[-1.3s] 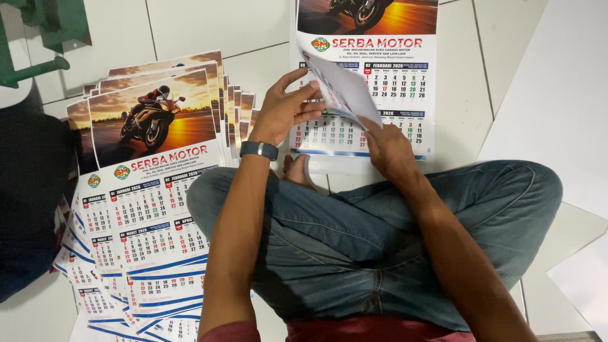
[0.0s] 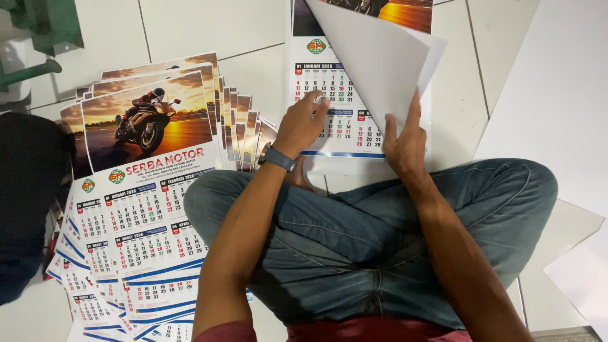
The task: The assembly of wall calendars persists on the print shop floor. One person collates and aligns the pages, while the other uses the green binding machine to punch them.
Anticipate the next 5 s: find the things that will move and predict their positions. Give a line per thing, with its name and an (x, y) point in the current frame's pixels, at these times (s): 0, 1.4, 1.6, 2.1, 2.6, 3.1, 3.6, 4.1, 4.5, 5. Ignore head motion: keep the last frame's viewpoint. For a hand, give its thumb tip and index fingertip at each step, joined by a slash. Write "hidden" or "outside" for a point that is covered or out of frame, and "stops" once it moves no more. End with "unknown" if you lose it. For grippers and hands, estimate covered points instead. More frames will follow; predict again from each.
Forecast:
Serba Motor calendar page set: (380, 57) (526, 59) (461, 61) (327, 70) (158, 144) (160, 179) (165, 168) stops
Serba Motor calendar page set: (331, 78) (331, 78) (331, 78) (331, 78) (331, 78) (331, 78) (371, 83) (380, 66) (369, 69) (401, 64)
left hand: (327, 99)/(320, 93) (324, 138)/(325, 111) (333, 106)/(324, 101) (289, 96)/(272, 78) (92, 167)/(95, 161) (112, 185)/(91, 175) (299, 111)/(281, 89) (323, 123)/(296, 95) (305, 88)/(304, 87) (312, 104)/(285, 95)
right hand: (390, 115)/(417, 83) (572, 110)/(570, 101) (489, 109)/(499, 100) (355, 171)/(348, 145) (357, 170)/(356, 137) (354, 168)/(357, 137) (403, 124)/(405, 103) (410, 124)/(395, 114) (356, 151)/(359, 123) (401, 120)/(426, 84)

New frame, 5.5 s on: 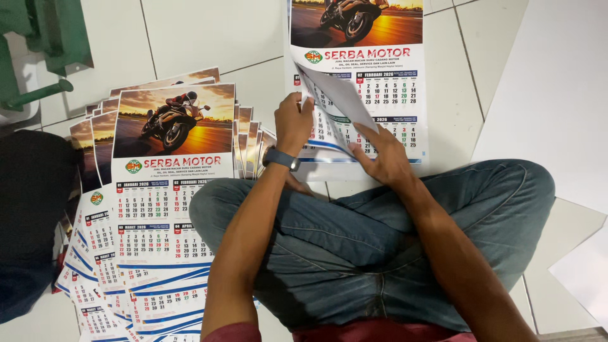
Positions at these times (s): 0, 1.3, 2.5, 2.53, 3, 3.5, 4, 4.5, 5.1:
Serba Motor calendar page set: (359, 72) (489, 62) (339, 82) (336, 82) (174, 111) (164, 207) (170, 200) stops
Serba Motor calendar page set: hidden (412, 73) (412, 73) (412, 73) (412, 73) (412, 73) (350, 80) (359, 74) (355, 77)
left hand: (308, 98)/(305, 96) (311, 142)/(321, 114) (290, 105)/(283, 91) (285, 101)/(278, 87) (94, 136)/(104, 121) (111, 230)/(104, 225) (212, 130)/(202, 123) (309, 131)/(279, 109) (296, 123)/(281, 104)
right hand: (352, 147)/(356, 124) (511, 97)/(580, 99) (343, 166)/(327, 156) (342, 167)/(326, 155) (345, 173)/(341, 150) (344, 171)/(341, 151) (379, 138)/(377, 129) (397, 138)/(380, 130) (354, 148)/(349, 139)

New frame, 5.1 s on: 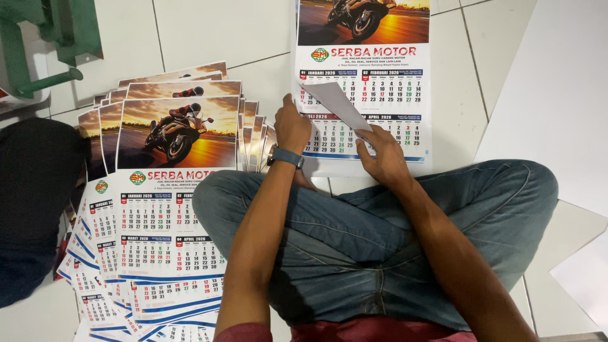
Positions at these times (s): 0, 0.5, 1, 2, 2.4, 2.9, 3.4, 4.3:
Serba Motor calendar page set: (363, 69) (364, 68) (377, 62) (367, 68) (394, 63) (474, 60) (492, 68) (274, 74)
left hand: (303, 116)/(289, 96) (309, 80)/(328, 91) (324, 118)/(295, 101) (328, 85)/(340, 96) (332, 138)/(330, 116) (331, 138)/(331, 115) (348, 125)/(332, 115) (211, 86)/(211, 89)
right hand: (360, 140)/(355, 132) (371, 132)/(367, 116) (391, 121)/(417, 85) (374, 127)/(374, 122) (400, 110)/(434, 83) (473, 96)/(485, 82) (507, 115)/(521, 106) (359, 161)/(355, 141)

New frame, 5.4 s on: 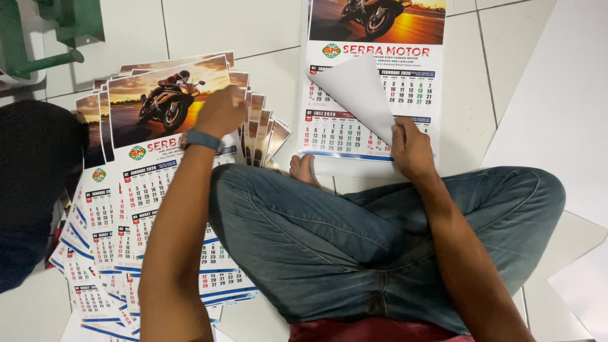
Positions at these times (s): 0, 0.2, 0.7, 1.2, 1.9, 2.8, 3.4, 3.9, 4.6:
Serba Motor calendar page set: (373, 66) (393, 60) (429, 60) (405, 66) (407, 66) (402, 69) (403, 68) (402, 67) (530, 64)
left hand: (242, 101)/(238, 94) (308, 121)/(295, 99) (318, 118)/(304, 97) (327, 103)/(319, 101) (336, 82)/(322, 91) (343, 90)/(330, 87) (353, 104)/(344, 97) (336, 132)/(336, 110) (335, 136)/(340, 111)
right hand: (398, 128)/(394, 123) (420, 121)/(429, 101) (426, 125)/(408, 116) (365, 149)/(364, 130) (380, 134)/(375, 131) (365, 144)/(364, 135) (372, 142)/(383, 110) (396, 124)/(384, 110) (511, 100)/(508, 92)

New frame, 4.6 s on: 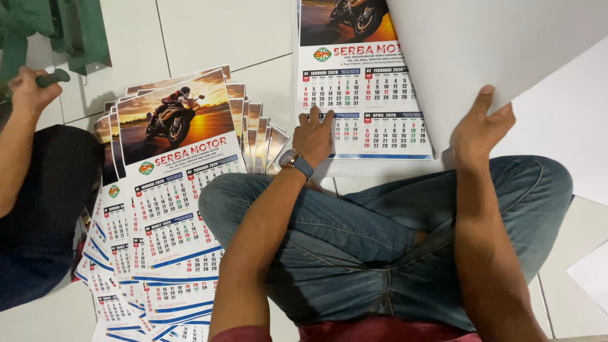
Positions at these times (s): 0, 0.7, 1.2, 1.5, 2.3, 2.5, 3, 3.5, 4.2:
Serba Motor calendar page set: (494, 52) (425, 66) (352, 75) (327, 76) (187, 167) (185, 178) stops
left hand: (328, 137)/(331, 112) (335, 111)/(323, 109) (311, 111)/(304, 100) (278, 102)/(272, 86) (138, 205)/(142, 202) (139, 216)/(138, 210) (137, 220)/(134, 216) (256, 102)/(243, 92) (323, 123)/(300, 103)
right hand: (492, 87)/(490, 79) (449, 112)/(448, 87) (363, 152)/(348, 135) (356, 169)/(352, 137) (352, 163)/(352, 134) (354, 155)/(352, 138) (362, 144)/(359, 140) (387, 127)/(389, 121) (396, 126)/(380, 116)

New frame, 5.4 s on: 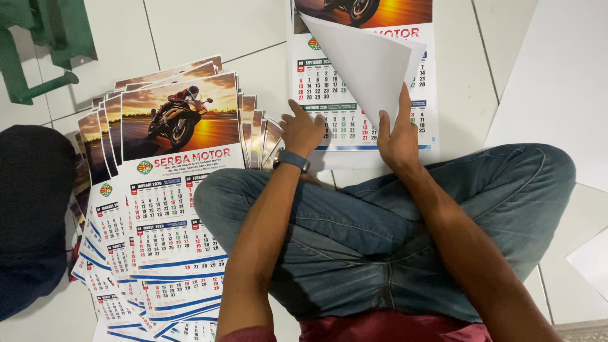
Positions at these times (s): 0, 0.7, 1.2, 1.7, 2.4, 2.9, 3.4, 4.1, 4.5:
Serba Motor calendar page set: (371, 62) (365, 63) (363, 59) (396, 49) (500, 47) (514, 57) (324, 63) (227, 70) (170, 165)
left hand: (318, 116)/(289, 102) (317, 90)/(317, 89) (330, 81)/(335, 75) (331, 137)/(331, 109) (332, 139)/(319, 106) (324, 125)/(297, 100) (253, 69)/(286, 76) (164, 82)/(155, 71) (116, 191)/(118, 185)
right hand: (382, 114)/(402, 81) (348, 132)/(369, 87) (368, 121)/(368, 121) (415, 88)/(403, 101) (510, 79)/(497, 76) (531, 96)/(531, 84) (376, 132)/(360, 117) (356, 156)/(353, 133) (352, 157)/(351, 131)

